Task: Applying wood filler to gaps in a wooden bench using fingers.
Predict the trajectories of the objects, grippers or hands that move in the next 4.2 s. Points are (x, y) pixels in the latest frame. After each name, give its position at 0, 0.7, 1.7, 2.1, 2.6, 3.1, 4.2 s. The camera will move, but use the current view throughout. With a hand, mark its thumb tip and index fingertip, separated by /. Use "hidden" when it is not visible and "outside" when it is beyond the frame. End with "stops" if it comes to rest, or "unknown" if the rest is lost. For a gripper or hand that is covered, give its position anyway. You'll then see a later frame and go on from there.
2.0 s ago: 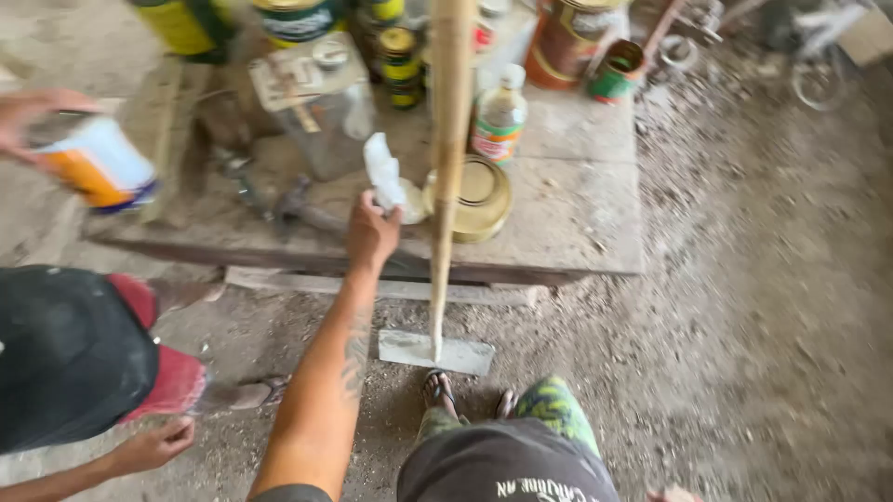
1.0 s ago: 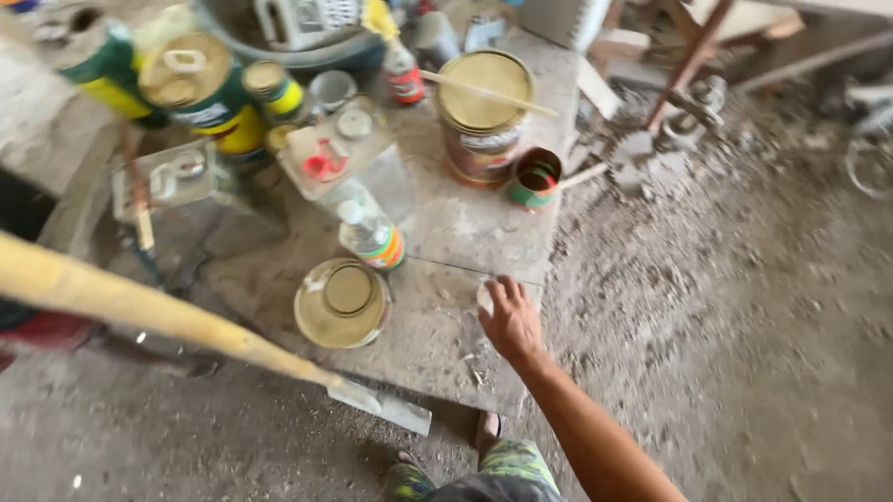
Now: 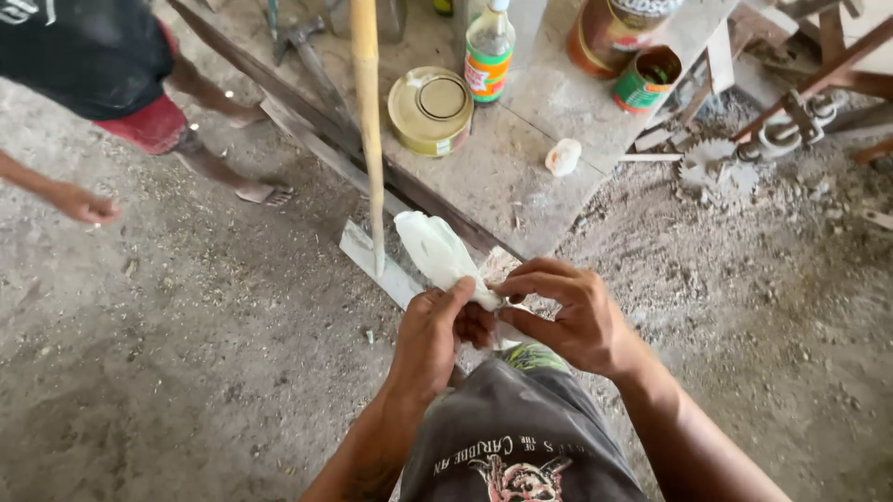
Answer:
white plastic bag of filler powder: (441, 257) (467, 314) (511, 281) (499, 276) (508, 260) (464, 280) (513, 233)
left hand: (466, 287)/(487, 310) (465, 357)/(460, 335) (522, 315)/(515, 312) (514, 296)/(516, 305) (514, 299)/(503, 297) (481, 299)/(477, 302) (499, 267)/(490, 265)
right hand: (504, 321)/(496, 295) (482, 357)/(487, 351) (560, 317)/(564, 302) (562, 302)/(569, 287) (559, 309)/(571, 294) (554, 298)/(556, 284) (550, 265)/(549, 265)

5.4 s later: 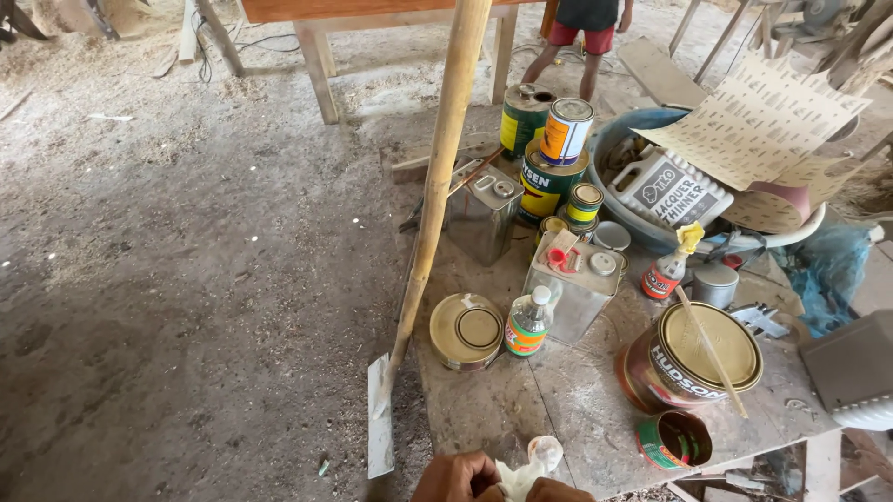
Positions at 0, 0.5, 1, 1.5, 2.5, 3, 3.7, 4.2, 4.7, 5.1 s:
white plastic bag of filler powder: (518, 480) (512, 497) (516, 485) (534, 495) (486, 436) (543, 479) outside outside outside outside
left hand: (493, 486)/(486, 484) (500, 494)/(494, 488) (493, 476)/(494, 447) outside/(519, 500) (482, 458)/(470, 409) (482, 475)/(478, 499) outside (480, 499)/outside outside outside/(525, 499)

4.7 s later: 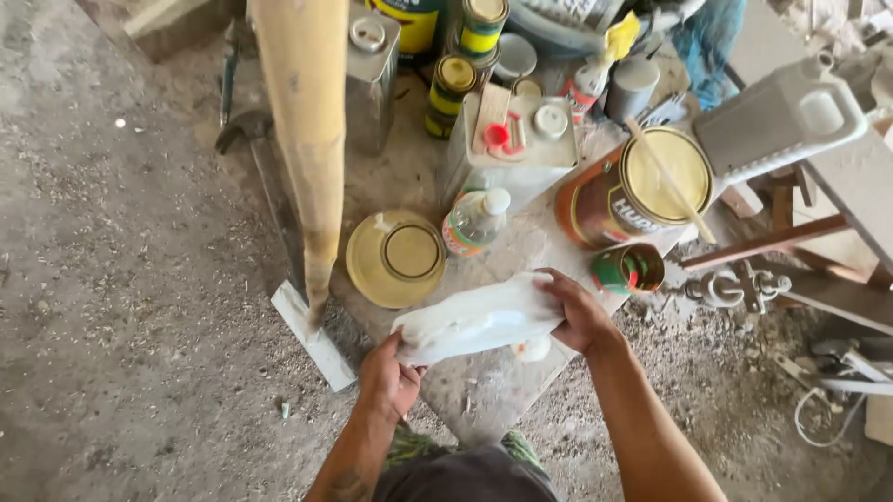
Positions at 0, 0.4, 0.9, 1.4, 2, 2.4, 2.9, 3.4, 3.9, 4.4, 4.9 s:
white plastic bag of filler powder: (477, 318) (485, 280) (476, 274) (460, 250) (448, 249) (479, 254) (461, 265) (440, 268) (439, 265) (448, 264) (448, 259)
small clear plastic cup: (530, 346) (530, 346) (530, 346) (530, 346) (503, 297) (458, 278) (438, 281) (442, 279) (443, 280) (441, 279) (453, 271)
left hand: (401, 322)/(415, 314) (433, 300)/(426, 281) (428, 318)/(403, 297) (443, 294)/(427, 255) (503, 322)/(480, 278) (456, 299)/(439, 261) (429, 282)/(415, 269) (432, 288)/(421, 271) (449, 296)/(433, 270) (434, 288)/(414, 273) (449, 280)/(438, 259)
right hand: (544, 276)/(529, 271) (535, 238)/(526, 235) (513, 249)/(524, 225) (511, 283)/(515, 257) (508, 315)/(509, 275) (497, 272)/(489, 239) (488, 259)/(492, 232) (464, 270)/(461, 253) (466, 269)/(459, 251) (465, 261)/(466, 250) (460, 258)/(456, 253)

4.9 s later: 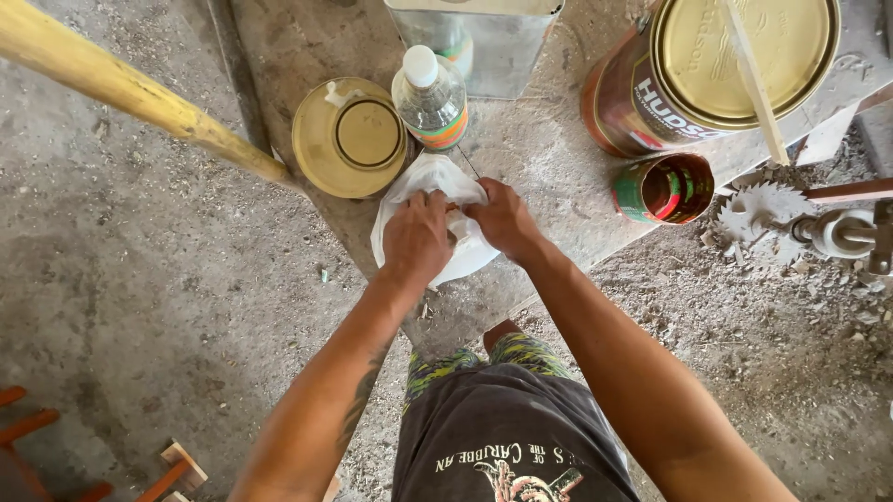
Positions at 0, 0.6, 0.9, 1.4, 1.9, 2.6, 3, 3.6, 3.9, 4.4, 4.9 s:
white plastic bag of filler powder: (435, 212) (441, 218) (438, 215) (425, 193) (404, 193) (414, 185) (435, 188) (416, 188) stops
small clear plastic cup: (455, 220) (419, 219) (408, 222) (429, 207) (425, 199) (439, 193) (419, 205) (402, 210) (407, 198) (397, 206) (342, 244)
left hand: (445, 231)/(437, 204) (442, 235)/(419, 194) (427, 242)/(403, 200) (426, 207)/(413, 190) (439, 227)/(427, 179) (447, 210)/(433, 166) (436, 225)/(428, 180) (435, 229)/(410, 181) (439, 221)/(413, 173) (439, 220)/(413, 170) (405, 244)/(363, 191)
right hand: (464, 207)/(466, 198) (488, 197)/(484, 186) (493, 201)/(498, 186) (470, 204)/(469, 198) (471, 197)/(465, 189) (479, 192)/(472, 187) (505, 177)/(501, 168) (530, 190)/(555, 165) (480, 193)/(512, 145) (462, 198)/(483, 158) (469, 215)/(491, 168)

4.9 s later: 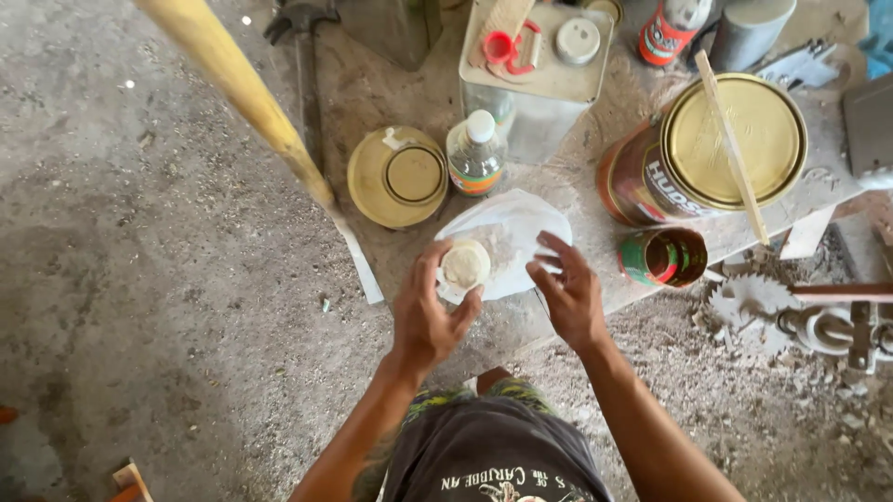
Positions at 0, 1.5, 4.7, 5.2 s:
small clear plastic cup: (463, 265) (76, 49) hidden outside
rectangular metal can with silver cap: (391, 28) (391, 28) (391, 28) outside
left hand: (477, 288)/(446, 241) (98, 271)/(54, 249) unknown
right hand: (527, 268)/(541, 232) (51, 79)/(85, 37) outside outside

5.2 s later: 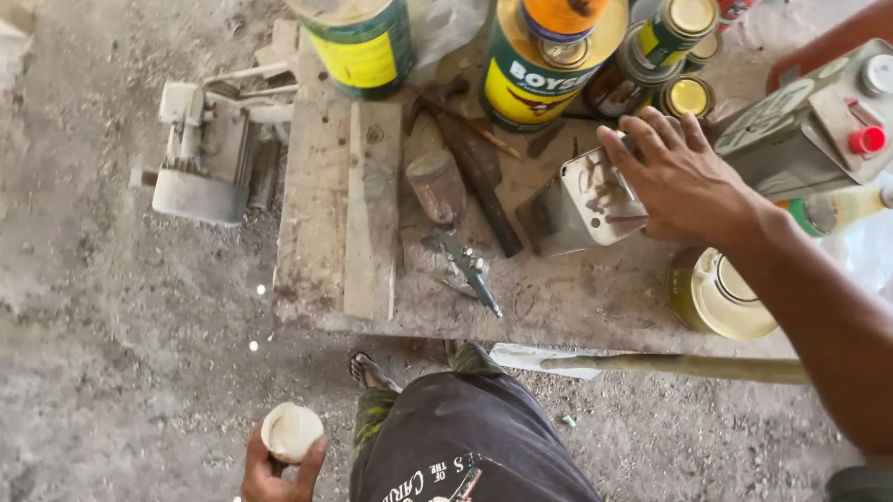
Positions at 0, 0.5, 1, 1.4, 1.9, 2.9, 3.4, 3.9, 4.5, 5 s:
small clear plastic cup: (292, 432) (283, 445) (300, 481) (288, 500) (350, 440) (355, 431) (389, 374) (425, 308) (429, 289) (426, 285)
rectangular metal can with silver cap: (593, 202) (605, 218) (599, 185) (595, 162) (560, 192) (586, 167) (521, 187) (477, 226) (442, 244) (431, 245)
left hand: (319, 448)/(280, 419) (310, 449)/(272, 428) (331, 480)/(285, 461) (326, 490)/(280, 467) (381, 448)/(331, 417) (386, 443)/(336, 408) (413, 392)/(366, 355) (445, 326)/(399, 296) (449, 304)/(402, 278) (447, 298)/(403, 273)

